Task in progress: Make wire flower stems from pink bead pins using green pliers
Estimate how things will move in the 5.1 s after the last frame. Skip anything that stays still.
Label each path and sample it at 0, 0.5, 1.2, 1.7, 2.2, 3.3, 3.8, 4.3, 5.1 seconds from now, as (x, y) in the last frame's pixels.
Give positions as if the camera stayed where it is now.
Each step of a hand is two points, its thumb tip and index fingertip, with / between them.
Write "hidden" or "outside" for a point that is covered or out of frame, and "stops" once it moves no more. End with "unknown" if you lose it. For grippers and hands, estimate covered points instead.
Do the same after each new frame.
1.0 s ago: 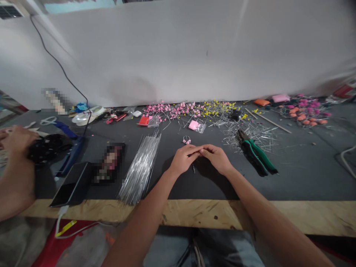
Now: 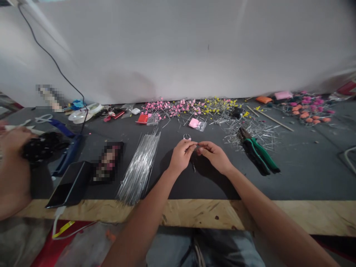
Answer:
small piece of pink clay: (198, 147) (178, 140) (175, 138) (174, 139) (173, 139) hidden hidden hidden hidden
left hand: (195, 146)/(197, 143) (178, 138)/(177, 138) (176, 138)/(175, 136) (174, 139)/(174, 137) (173, 139)/(173, 137) (174, 143)/(170, 135) (171, 151)/(173, 148) (175, 148)/(173, 140) (182, 158)/(175, 147)

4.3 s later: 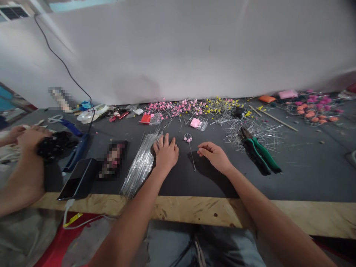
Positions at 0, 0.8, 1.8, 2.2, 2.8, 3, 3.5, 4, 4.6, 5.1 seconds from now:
left hand: (176, 147)/(175, 140) (183, 157)/(176, 147) (181, 147)/(175, 139) (180, 155)/(172, 145) (178, 152)/(172, 143) (178, 157)/(171, 146) (176, 148)/(168, 140) (177, 159)/(169, 150) (158, 156)/(157, 146) (170, 152)/(173, 150)

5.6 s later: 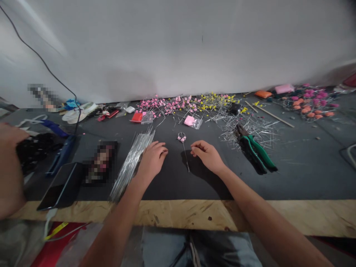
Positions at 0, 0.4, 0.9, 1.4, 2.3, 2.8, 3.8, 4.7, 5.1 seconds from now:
left hand: (166, 152)/(168, 152) (169, 156)/(169, 151) (167, 159)/(165, 154) stops

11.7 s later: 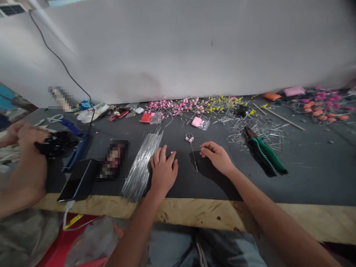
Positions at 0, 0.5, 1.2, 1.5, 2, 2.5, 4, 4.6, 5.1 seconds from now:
small piece of pink clay: (172, 153) (171, 153) (170, 152) (171, 150) (200, 148) (200, 149) (182, 142) (203, 159) (189, 151)
left hand: (176, 161)/(176, 154) (174, 161)/(173, 153) (171, 153)/(169, 152) (173, 150)/(173, 149) (199, 150)/(200, 148) (199, 152)/(201, 147) (183, 144)/(183, 142) (203, 162)/(207, 160) (189, 154)/(192, 153)
right hand: (202, 149)/(201, 148) (202, 149)/(201, 148) (202, 149)/(201, 148) (201, 148)/(200, 148) (202, 152)/(194, 149) (202, 149)/(197, 150) (202, 140)/(196, 128) stops

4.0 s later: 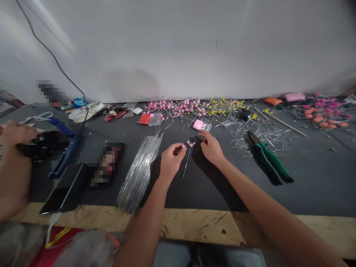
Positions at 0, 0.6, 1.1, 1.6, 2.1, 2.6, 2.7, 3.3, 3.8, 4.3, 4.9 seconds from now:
wire stem with looped pink flower head: (191, 145) (191, 145) (190, 145) (189, 147) (189, 151) stops
small piece of pink clay: (184, 147) (207, 166) (191, 157) (184, 152) (183, 151) (185, 152) (185, 152) (191, 157) (200, 159) (202, 158) (192, 157)
left hand: (186, 149)/(185, 146) (207, 169)/(211, 167) (192, 160)/(195, 158) (185, 154)/(186, 153) (183, 152)/(183, 151) (185, 153)/(184, 151) (185, 153)/(184, 151) (191, 158)/(191, 156) (201, 161)/(200, 158) (202, 161)/(202, 157) (190, 157)/(191, 156)
right hand: (204, 145)/(198, 131) (202, 146)/(196, 130) (201, 146)/(196, 131) (201, 148)/(195, 133) (200, 154)/(196, 138) (198, 157)/(196, 140) (199, 157)/(197, 141) (200, 161)/(199, 140) (205, 154)/(204, 140) (204, 156)/(199, 145) (202, 160)/(201, 142)

